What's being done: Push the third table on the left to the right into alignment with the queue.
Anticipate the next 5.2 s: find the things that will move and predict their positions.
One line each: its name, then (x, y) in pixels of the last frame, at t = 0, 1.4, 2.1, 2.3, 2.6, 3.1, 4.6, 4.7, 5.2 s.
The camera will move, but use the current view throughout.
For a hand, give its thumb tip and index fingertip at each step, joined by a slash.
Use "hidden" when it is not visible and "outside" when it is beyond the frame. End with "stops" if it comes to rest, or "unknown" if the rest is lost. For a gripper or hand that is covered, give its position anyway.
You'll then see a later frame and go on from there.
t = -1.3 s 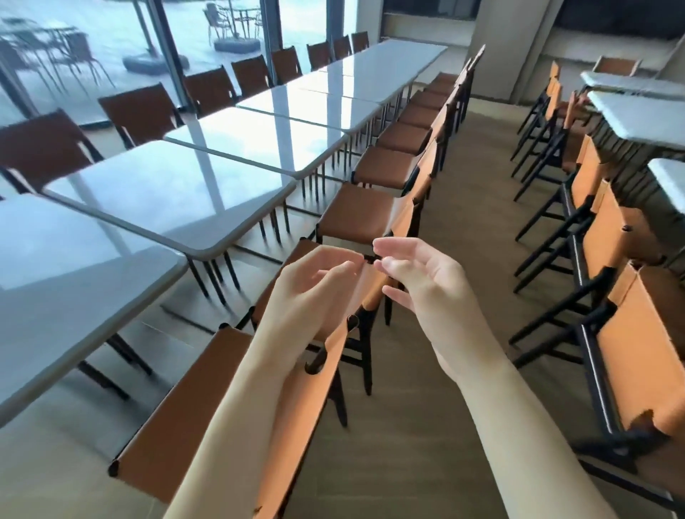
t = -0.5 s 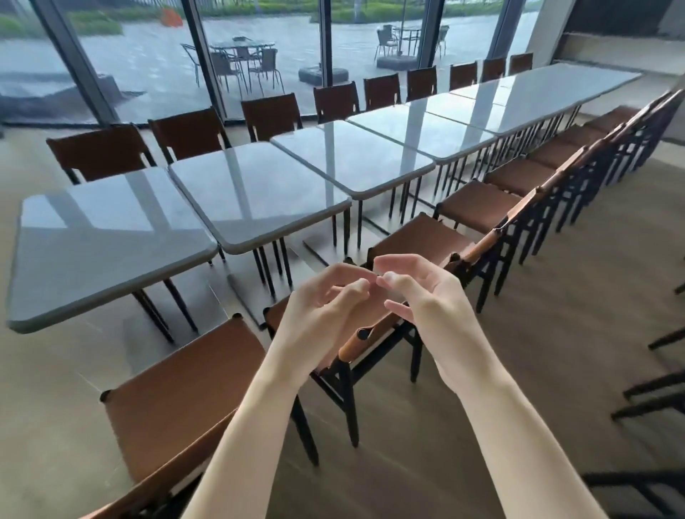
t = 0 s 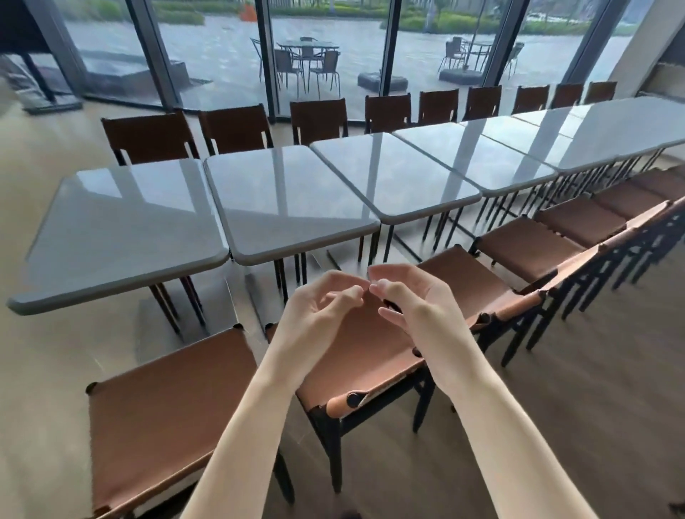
left hand: (360, 284)/(373, 281) (312, 237)/(303, 224) (293, 232)/(280, 224) (295, 232)/(280, 224) (303, 239)/(282, 225) (299, 241)/(283, 226) (298, 238)/(282, 223) stops
right hand: (380, 280)/(366, 268) (338, 217)/(337, 208) (328, 223)/(328, 215) (325, 227)/(327, 214) stops

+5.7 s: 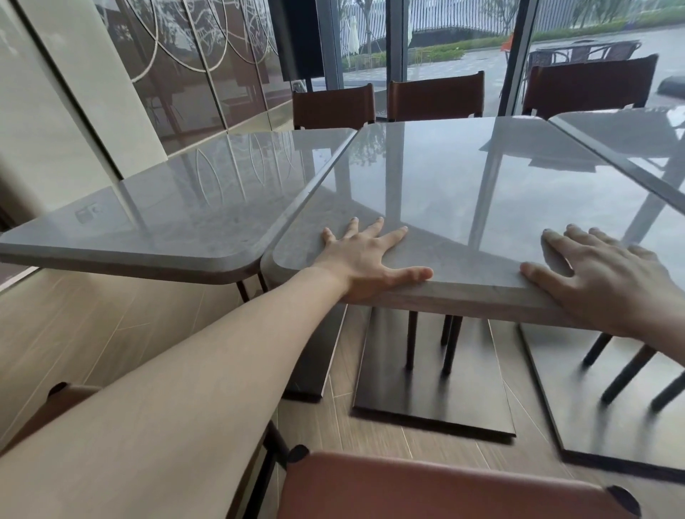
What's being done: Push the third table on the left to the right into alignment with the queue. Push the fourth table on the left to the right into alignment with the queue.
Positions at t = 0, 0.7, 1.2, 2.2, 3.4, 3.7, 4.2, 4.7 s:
grey stone-top table: (476, 195) (472, 197) (470, 197) (477, 192) (494, 144) (491, 121) (421, 177) (421, 177)
left hand: (426, 269)/(406, 225) (426, 264)/(405, 223) (427, 261)/(405, 221) (425, 259)/(406, 222) (413, 258)/(397, 234) (352, 231)/(359, 240) unknown
right hand: (525, 260)/(546, 233) (521, 261)/(554, 270) (520, 258)/(556, 267) (522, 255)/(544, 250) (521, 254)/(545, 225) (498, 260)/(516, 258) unknown

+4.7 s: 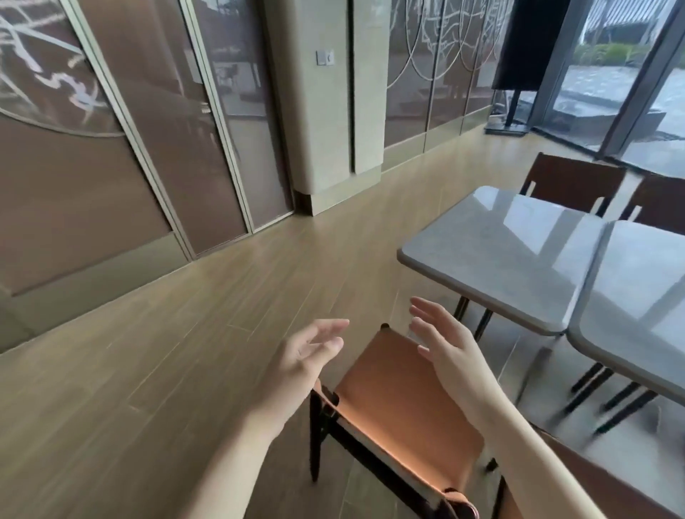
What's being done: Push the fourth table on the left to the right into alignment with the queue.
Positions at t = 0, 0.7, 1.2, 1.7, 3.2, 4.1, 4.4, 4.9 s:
left hand: (342, 338)/(354, 322) (202, 218)/(210, 209) (223, 154)/(228, 151) (258, 111)/(265, 112) (434, 94)/(437, 96) (542, 139)/(547, 137) (578, 161)/(583, 160) (616, 203)/(624, 210)
right hand: (412, 317)/(406, 294) (261, 219)/(257, 208) (260, 169)/(255, 159) (283, 127)/(280, 119) (443, 103)/(444, 101) (545, 159)/(551, 158) (574, 193)/(583, 200) (583, 213)/(588, 227)

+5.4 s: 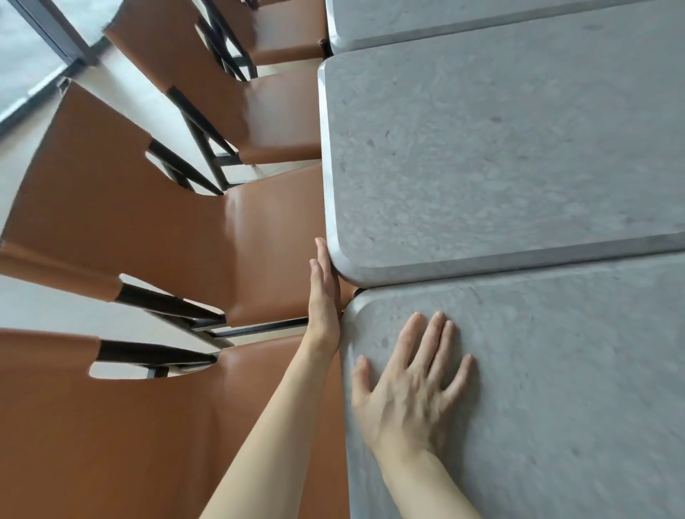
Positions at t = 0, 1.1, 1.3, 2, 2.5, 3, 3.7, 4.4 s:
right hand: (368, 362)/(426, 325) (283, 426)/(310, 376) unknown

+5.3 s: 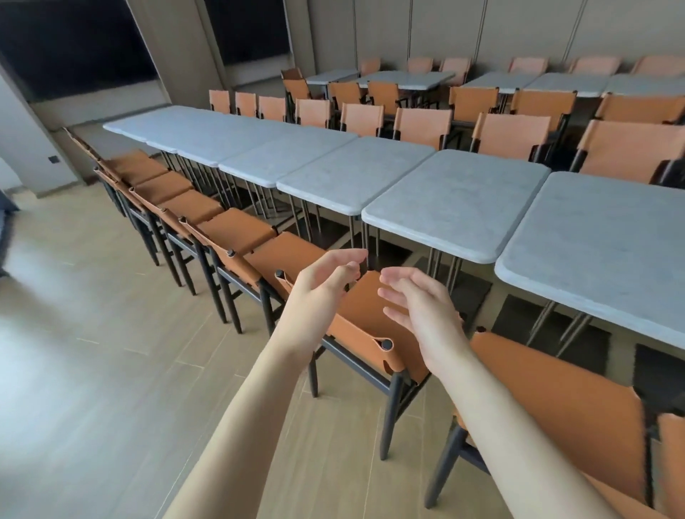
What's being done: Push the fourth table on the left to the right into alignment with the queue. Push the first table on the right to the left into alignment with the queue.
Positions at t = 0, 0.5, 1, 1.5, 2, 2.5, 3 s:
grey stone-top table: (460, 198) (460, 198) (460, 198) (460, 198) (436, 193) (430, 196) (426, 201)
left hand: (351, 258)/(372, 248) (355, 215)/(371, 215) (409, 205)/(414, 205) (407, 223)/(407, 236) (402, 216)/(406, 223) (404, 218)/(405, 222) (399, 222)/(401, 227)
right hand: (396, 279)/(380, 274) (389, 241)/(378, 235) (434, 224)/(431, 219) (456, 242)/(452, 258) (452, 232)/(450, 239) (448, 233)/(448, 238) (443, 238)/(441, 243)

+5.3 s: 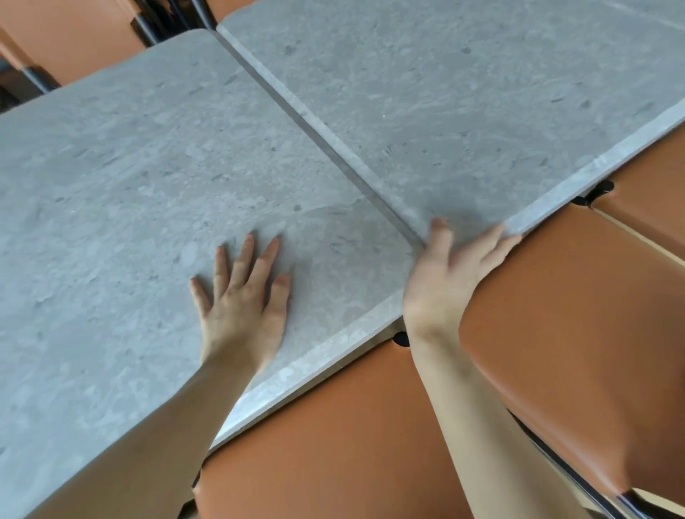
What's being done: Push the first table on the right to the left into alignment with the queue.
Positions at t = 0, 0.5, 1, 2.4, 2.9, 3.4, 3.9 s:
grey stone-top table: (171, 235) (135, 270) (120, 291) (137, 310) (134, 312) (134, 314) (134, 318)
left hand: (277, 272)/(271, 232) (256, 280)/(217, 245) (260, 435)/(244, 383) (169, 407)/(178, 414) (170, 413)/(178, 410) (171, 414)/(181, 417) (172, 421)/(181, 419)
right hand: (436, 216)/(508, 211) (273, 250)/(273, 210) (333, 380)/(320, 380) (318, 314)/(315, 310) (317, 318)/(315, 316) (317, 319)/(315, 316) (320, 321)/(319, 322)

